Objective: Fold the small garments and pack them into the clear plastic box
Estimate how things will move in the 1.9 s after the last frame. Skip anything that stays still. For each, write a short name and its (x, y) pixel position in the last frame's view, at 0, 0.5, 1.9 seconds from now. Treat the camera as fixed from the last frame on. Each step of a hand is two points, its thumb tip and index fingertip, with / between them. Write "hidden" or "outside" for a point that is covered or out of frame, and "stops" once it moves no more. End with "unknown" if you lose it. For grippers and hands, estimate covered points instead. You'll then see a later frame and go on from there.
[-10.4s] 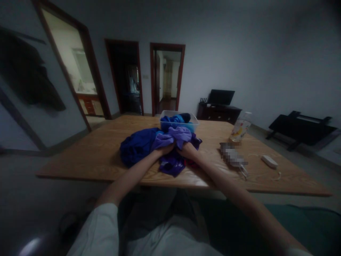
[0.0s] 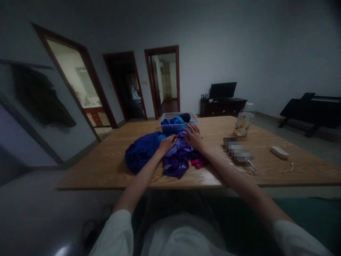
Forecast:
light purple garment: (180, 143) (181, 146) (178, 152)
left hand: (177, 139)/(178, 138) (181, 141)/(180, 141) (183, 144)/(181, 144)

